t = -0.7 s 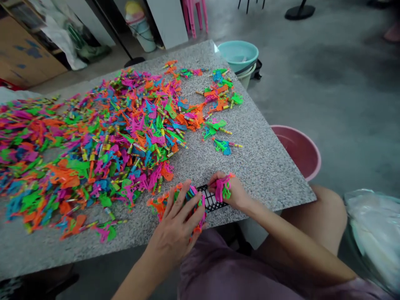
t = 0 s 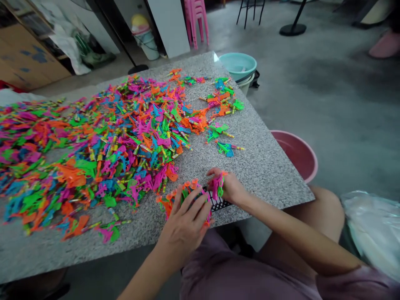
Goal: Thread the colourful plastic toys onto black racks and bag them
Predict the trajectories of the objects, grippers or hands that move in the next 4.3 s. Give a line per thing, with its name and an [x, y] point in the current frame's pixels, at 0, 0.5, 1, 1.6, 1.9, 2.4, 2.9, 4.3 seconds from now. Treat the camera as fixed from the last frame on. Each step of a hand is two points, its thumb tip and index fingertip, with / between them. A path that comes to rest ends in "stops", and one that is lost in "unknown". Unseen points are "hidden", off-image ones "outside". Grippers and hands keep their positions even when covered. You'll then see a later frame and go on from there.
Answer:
black plastic rack: [200, 203] [203, 203] [208, 206] [204, 205] [203, 204] stops
blue and green toy bunch: [226, 148] [226, 148] [226, 153] [223, 199] [215, 206] hidden hidden hidden
green and pink toy bunch: [220, 131] [220, 131] [220, 131] [220, 131] [220, 131] [217, 133] [235, 145] hidden
green and blue toy bunch: [212, 136] [212, 136] [212, 136] [212, 136] [212, 136] [212, 136] [212, 136] [237, 160]
left hand: [211, 219]/[213, 204] [211, 218]/[215, 206] [211, 217]/[214, 207] [211, 219]/[217, 205] [209, 222]/[220, 199] [209, 220]/[214, 206] [209, 220]/[214, 205] [211, 219]/[216, 209]
right hand: [211, 188]/[204, 180] [203, 188]/[201, 186] [243, 148]/[240, 154] [217, 208]/[217, 205] [217, 212]/[212, 209] [220, 139]/[224, 131] [226, 159]/[229, 158] [225, 178]/[225, 176]

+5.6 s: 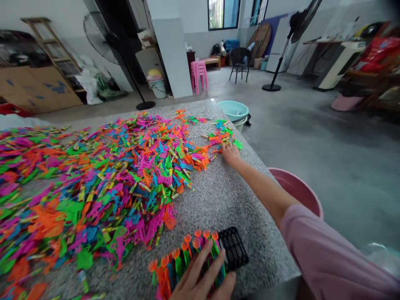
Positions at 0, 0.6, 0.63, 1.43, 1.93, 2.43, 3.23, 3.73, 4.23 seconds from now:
black plastic rack: [209, 260] [215, 262] [216, 261] [211, 266] [208, 266] [215, 260] [212, 270] [208, 259] [212, 255]
orange and blue toy bunch: hidden [238, 204] [240, 207] [227, 228] [225, 231] [220, 234] hidden hidden hidden
orange and green toy bunch: hidden [235, 171] [235, 171] [235, 171] [235, 171] [235, 169] [244, 258] hidden hidden
green plastic toy: [238, 145] [238, 145] [238, 145] [238, 145] [238, 145] [238, 145] [238, 145] [238, 145] [247, 165]
left hand: [219, 288]/[230, 273] [220, 295]/[235, 268] [220, 294]/[235, 267] [221, 294]/[233, 267] [225, 295]/[234, 267] [225, 296]/[235, 269] [234, 295]/[239, 272] [228, 288]/[239, 263] [234, 293]/[236, 262]
right hand: [225, 150]/[221, 148] [240, 225]/[241, 216] [239, 226]/[239, 217] [219, 236]/[217, 232] [221, 240]/[215, 236] [230, 189]/[234, 179] [231, 267]/[231, 265] [235, 200]/[235, 191] [243, 180]/[244, 182]

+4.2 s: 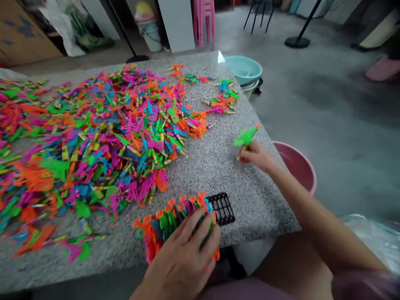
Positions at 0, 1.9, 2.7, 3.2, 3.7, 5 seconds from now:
black plastic rack: [197, 219] hidden [196, 228] [193, 232] [191, 229] [201, 227]
orange and blue toy bunch: hidden [214, 147] [247, 205] [232, 226] hidden hidden
right hand: [239, 152]/[240, 154] [232, 142]/[228, 139] [234, 224]/[236, 219] [222, 229]/[223, 229] [228, 208]/[220, 203] unknown

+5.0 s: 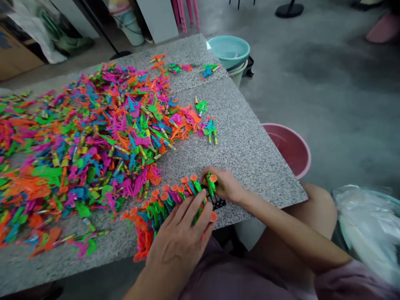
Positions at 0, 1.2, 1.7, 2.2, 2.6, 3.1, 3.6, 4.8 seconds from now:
black plastic rack: [186, 212] [186, 209] [186, 214] [181, 215] [180, 213] [181, 218] [180, 220] [182, 213]
green and blue toy bunch: [209, 128] [210, 128] [240, 181] [226, 201] [220, 210] [214, 205] [239, 190] hidden
pink plastic toy: [201, 130] [201, 130] [201, 130] [201, 130] [201, 130] [201, 130] [201, 130] [222, 137]

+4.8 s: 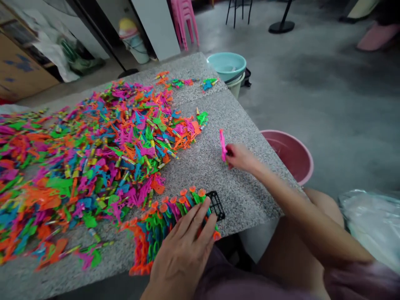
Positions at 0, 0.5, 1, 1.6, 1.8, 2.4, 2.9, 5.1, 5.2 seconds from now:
black plastic rack: [186, 220] [184, 224] [182, 219] [182, 219] [180, 217] [178, 219] [181, 217] [174, 222] [175, 221]
pink plastic toy: [223, 146] [209, 199] [204, 195] [205, 196] [205, 196] [202, 197] [204, 191] hidden hidden
pink and orange toy bunch: hidden hidden [190, 126] [237, 190] [225, 210] hidden hidden hidden hidden
orange plastic toy: hidden hidden hidden [198, 177] [198, 177] [198, 177] [220, 170] [198, 194] [195, 195]
left hand: [209, 234]/[216, 214] [207, 231]/[214, 214] [212, 234]/[215, 215] [207, 230]/[215, 210] [207, 229]/[214, 209] [207, 232]/[220, 210] [204, 231]/[216, 210] [210, 227]/[219, 204] [209, 229]/[218, 205]
right hand: [223, 161]/[221, 162] [209, 197]/[206, 196] [206, 144]/[198, 139] [226, 202]/[225, 199] [220, 222]/[222, 220] [215, 195]/[210, 198] [217, 159]/[215, 163] [218, 217]/[212, 214] [213, 215]/[209, 215]

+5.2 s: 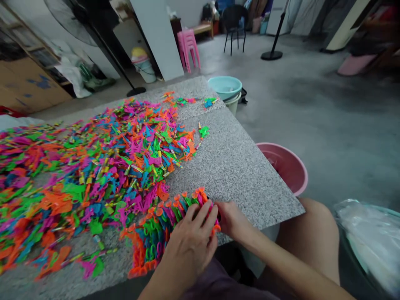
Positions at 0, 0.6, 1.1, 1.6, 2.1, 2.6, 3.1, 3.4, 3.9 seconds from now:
black plastic rack: [178, 227] [174, 232] [177, 233] [175, 234] [216, 217] [208, 199] stops
green plastic toy: [203, 131] [216, 150] [230, 170] [211, 195] [260, 224] hidden hidden hidden hidden
left hand: [211, 229]/[219, 207] [204, 224]/[212, 212] [209, 227]/[215, 207] [211, 225]/[215, 208] [244, 259]/[257, 244] unknown
right hand: [214, 220]/[211, 220] [198, 131]/[191, 128] [224, 185]/[222, 178] [210, 200]/[204, 196] [241, 219]/[237, 217] outside outside outside outside

